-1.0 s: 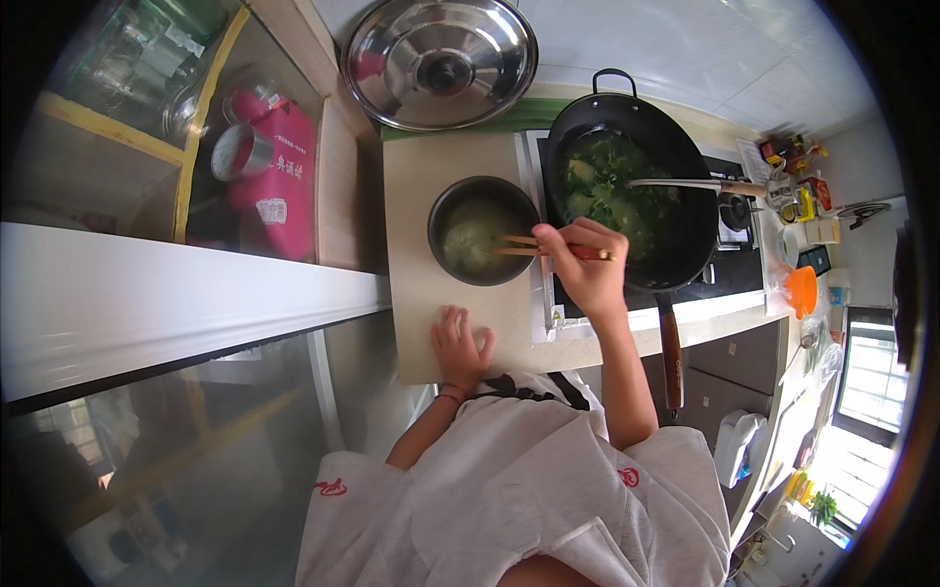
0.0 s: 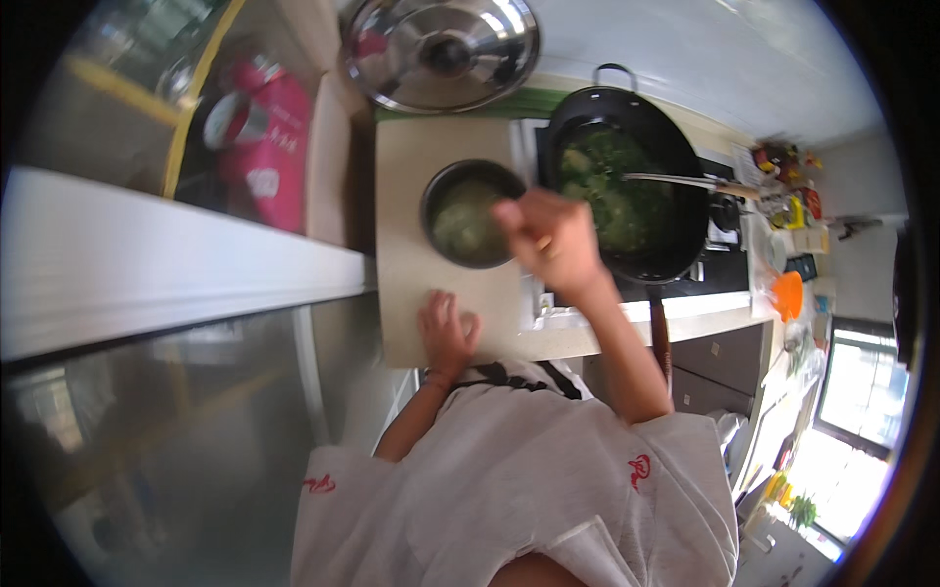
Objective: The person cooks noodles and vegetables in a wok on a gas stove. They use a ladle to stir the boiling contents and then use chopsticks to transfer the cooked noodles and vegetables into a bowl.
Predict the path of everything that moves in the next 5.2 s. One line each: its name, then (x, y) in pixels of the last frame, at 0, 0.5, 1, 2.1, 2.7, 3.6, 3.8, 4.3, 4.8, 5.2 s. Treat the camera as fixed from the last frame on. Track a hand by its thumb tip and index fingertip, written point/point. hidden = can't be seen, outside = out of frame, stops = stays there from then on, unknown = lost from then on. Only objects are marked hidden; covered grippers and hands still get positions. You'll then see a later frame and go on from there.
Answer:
pair of wooden chopsticks with red ends: (538, 239) (653, 202) (656, 218) (611, 194) (663, 158) (719, 161) (741, 156) (812, 105) (772, 115) (721, 116)
clump of noodles with greens: hidden hidden hidden (541, 201) (607, 127) (672, 125) (692, 117) (765, 54) (720, 74) (656, 89)
right hand: (495, 213)/(516, 230) (675, 174)/(655, 198) (646, 207)/(658, 220) (640, 173)/(631, 184) (706, 168)/(700, 173) (750, 177)/(750, 186) (769, 170)/(771, 181) (827, 132)/(831, 148) (794, 131)/(799, 146) (761, 122)/(765, 139)

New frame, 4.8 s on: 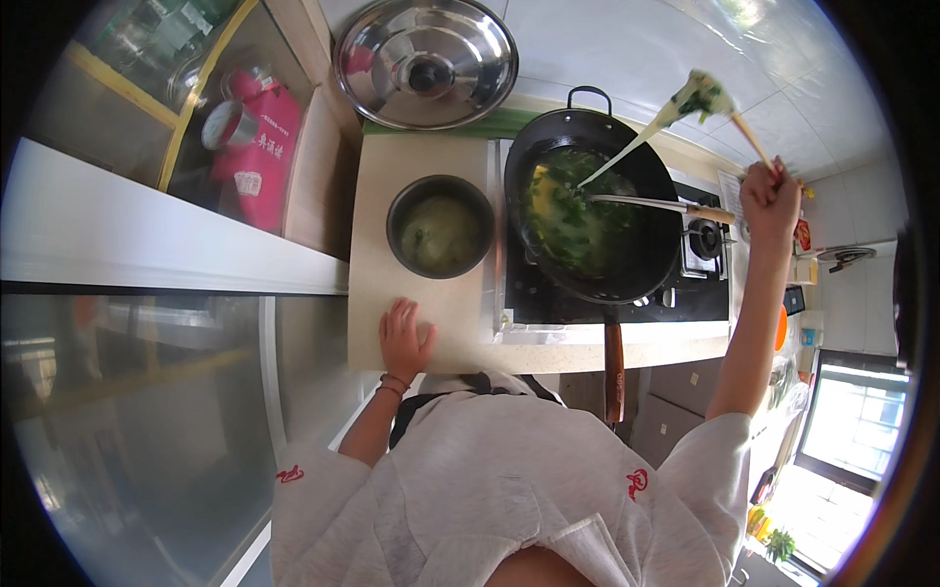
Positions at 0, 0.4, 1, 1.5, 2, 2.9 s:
pair of wooden chopsticks with red ends: (750, 138) (691, 137) (523, 190) (567, 218) (454, 237) (476, 275)
clump of noodles with greens: (698, 97) (624, 111) (436, 213) hidden hidden hidden
left hand: (432, 328)/(416, 305) (433, 326)/(417, 304) (435, 328)/(419, 305) (418, 319)/(418, 315) (438, 326)/(438, 326) (429, 339)/(433, 348)
right hand: (775, 155)/(778, 170) (734, 144)/(736, 160) (557, 147)/(552, 178) (593, 188)/(580, 217) (435, 246)/(437, 242) (453, 266)/(462, 272)

